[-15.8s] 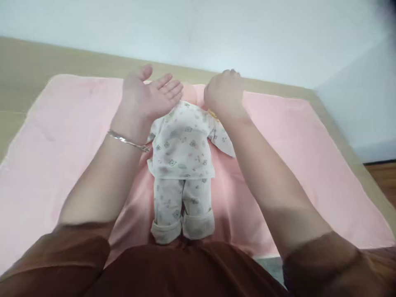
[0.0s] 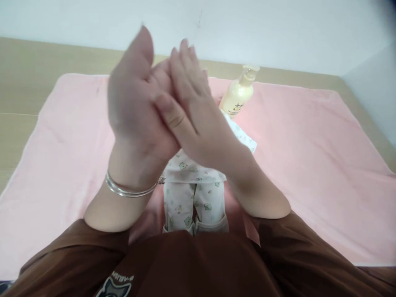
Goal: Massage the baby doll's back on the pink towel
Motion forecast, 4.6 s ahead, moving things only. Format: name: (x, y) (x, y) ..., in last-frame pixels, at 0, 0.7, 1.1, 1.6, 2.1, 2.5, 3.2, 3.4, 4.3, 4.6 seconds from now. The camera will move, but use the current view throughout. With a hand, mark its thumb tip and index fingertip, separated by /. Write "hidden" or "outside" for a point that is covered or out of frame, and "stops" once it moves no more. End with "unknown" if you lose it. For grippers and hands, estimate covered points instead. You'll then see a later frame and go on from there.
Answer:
baby doll in white patterned pajamas: (193, 169) (193, 169) (193, 169) (194, 158) stops
left hand: (133, 35)/(195, 40) (148, 54)/(195, 56) (155, 59)/(169, 50) (184, 102)/(186, 104) (185, 110)/(189, 110) (185, 116)/(192, 110) (185, 116)/(190, 110) (182, 111)/(182, 106) (174, 113)/(179, 110) (188, 116)/(186, 104)
right hand: (156, 101)/(167, 52) (175, 65)/(169, 75) (178, 112)/(171, 100) (195, 122)/(179, 116) (194, 117)/(191, 101) (194, 118)/(191, 102) (195, 118)/(192, 102) (191, 125)/(191, 106) (185, 138)/(183, 119) (196, 115)/(204, 103)

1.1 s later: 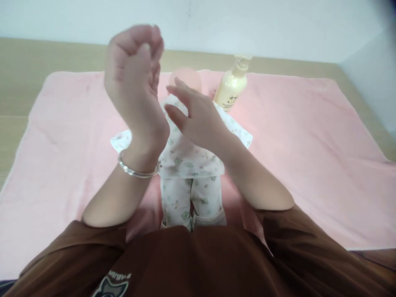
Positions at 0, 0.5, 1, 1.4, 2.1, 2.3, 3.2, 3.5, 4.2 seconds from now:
left hand: (136, 51)/(148, 39) (176, 97)/(177, 99) (177, 105)/(182, 105) (177, 112)/(184, 105) (178, 112)/(183, 105) (174, 106)/(174, 101) (166, 109)/(172, 106) (180, 111)/(178, 99) (185, 118)/(183, 108)
right hand: (168, 107)/(161, 95) (188, 117)/(172, 112) (187, 112)/(184, 96) (187, 113)/(184, 97) (188, 113)/(184, 96) (184, 120)/(183, 101) (178, 134)/(175, 114) (189, 110)/(197, 97) (191, 106)/(194, 107)

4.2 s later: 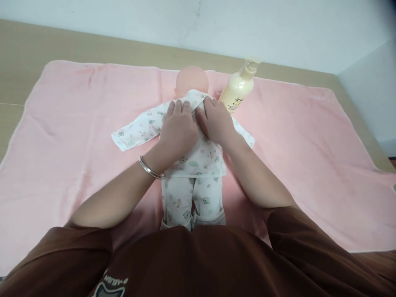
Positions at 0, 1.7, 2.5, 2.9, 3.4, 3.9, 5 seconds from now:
left hand: (191, 116)/(189, 106) (190, 113)/(187, 119) (184, 104)/(183, 112) (190, 119)/(191, 115) (184, 109)/(183, 104) (167, 86)/(172, 94) (183, 91)/(188, 95)
right hand: (198, 105)/(199, 107) (197, 110)/(197, 105) (195, 112)/(196, 112) (195, 107)/(200, 114) (193, 112)/(198, 110) (188, 115)/(181, 99) (191, 110)/(196, 108)

